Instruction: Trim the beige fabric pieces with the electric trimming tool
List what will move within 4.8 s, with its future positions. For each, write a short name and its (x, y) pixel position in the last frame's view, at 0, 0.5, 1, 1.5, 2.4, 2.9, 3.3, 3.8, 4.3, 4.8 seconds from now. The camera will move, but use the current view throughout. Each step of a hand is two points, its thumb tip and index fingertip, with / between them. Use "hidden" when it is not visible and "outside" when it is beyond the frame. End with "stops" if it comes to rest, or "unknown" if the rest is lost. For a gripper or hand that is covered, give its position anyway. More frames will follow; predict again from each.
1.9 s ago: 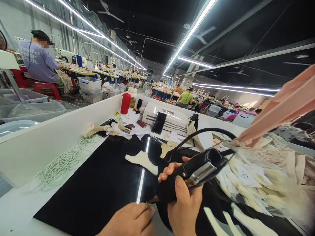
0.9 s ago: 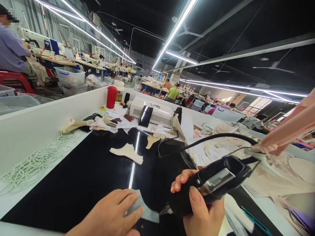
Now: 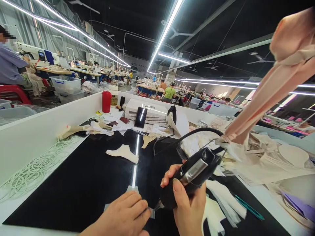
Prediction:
black electric trimming tool: (191, 176) (191, 175) (195, 181) (196, 180) (149, 169) (143, 169) (146, 168) (145, 171) (171, 165) (164, 165)
thin translucent beige fabric piece: (132, 199) (133, 198) (133, 198) (136, 202) (122, 205) (120, 210) (119, 210) (116, 209) (126, 209) (131, 206)
left hand: (155, 235)/(151, 212) (155, 234)/(151, 211) (155, 230)/(151, 212) (138, 219)/(140, 204) (107, 214)/(108, 211) (105, 217)/(112, 207) (104, 216)/(112, 206) (101, 205)/(111, 203) (108, 205)/(119, 211) (121, 229)/(134, 197)
right hand: (175, 176)/(182, 169) (177, 173)/(183, 167) (180, 179)/(184, 172) (176, 178)/(183, 171) (131, 167)/(142, 159) (124, 170)/(136, 160) (128, 166)/(139, 160) (127, 170)/(137, 162) (153, 159)/(165, 155) (147, 160)/(158, 156)

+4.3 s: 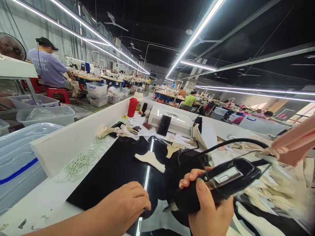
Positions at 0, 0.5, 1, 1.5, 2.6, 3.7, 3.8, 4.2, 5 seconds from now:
black electric trimming tool: (218, 184) (208, 183) (205, 183) (205, 191) (231, 192) (223, 195) (224, 195) (220, 200) (233, 211)
thin translucent beige fabric piece: (158, 218) (161, 216) (159, 217) (156, 219) (157, 197) (159, 211) (160, 212) (160, 212) (164, 212)
left hand: (140, 208)/(151, 217) outside/(164, 207) outside/(163, 208) outside/(164, 208) (140, 176)/(141, 183) outside/(172, 216) outside/(174, 216) outside/(173, 216) outside/(167, 211)
right hand: (196, 174)/(206, 171) (188, 173)/(198, 171) (186, 175)/(195, 171) (186, 183)/(192, 176) (207, 181)/(215, 178) (199, 181)/(209, 181) (199, 183)/(209, 182) (197, 188)/(206, 184) (207, 200)/(214, 192)

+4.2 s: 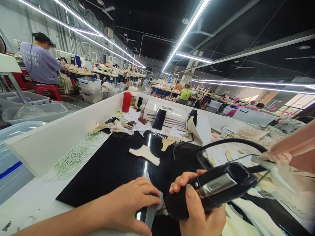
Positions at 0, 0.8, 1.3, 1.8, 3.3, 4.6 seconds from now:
black electric trimming tool: (211, 189) (221, 201) (233, 187) (218, 191) (208, 205) (238, 191)
thin translucent beige fabric piece: (154, 204) (158, 203) (158, 206) (157, 203) (155, 207) (158, 210)
left hand: outside/(167, 207) (152, 228)/(161, 202) (154, 218)/(155, 222) (152, 218)/(155, 222) outside/(160, 217) outside/(169, 218)
right hand: (189, 180)/(198, 175) (197, 191)/(205, 182) (204, 175)/(219, 173) (195, 183)/(204, 176) (186, 193)/(193, 183) (212, 176)/(227, 176)

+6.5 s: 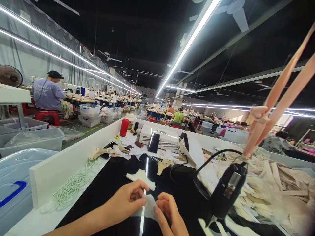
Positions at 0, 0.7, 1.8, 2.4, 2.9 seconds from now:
thin translucent beige fabric piece: (149, 206) (142, 177) stops
left hand: (146, 204)/(147, 196) (139, 172)/(142, 167) (158, 209)/(163, 207) outside outside

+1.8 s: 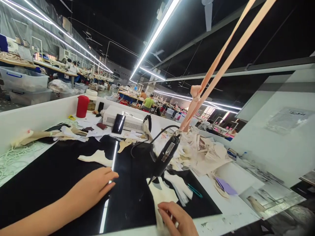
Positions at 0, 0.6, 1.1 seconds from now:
left hand: (113, 182)/(119, 179) (149, 219)/(154, 215) (151, 227)/(152, 217)
right hand: (160, 209)/(157, 211) (162, 211)/(158, 216) (166, 197)/(164, 201)

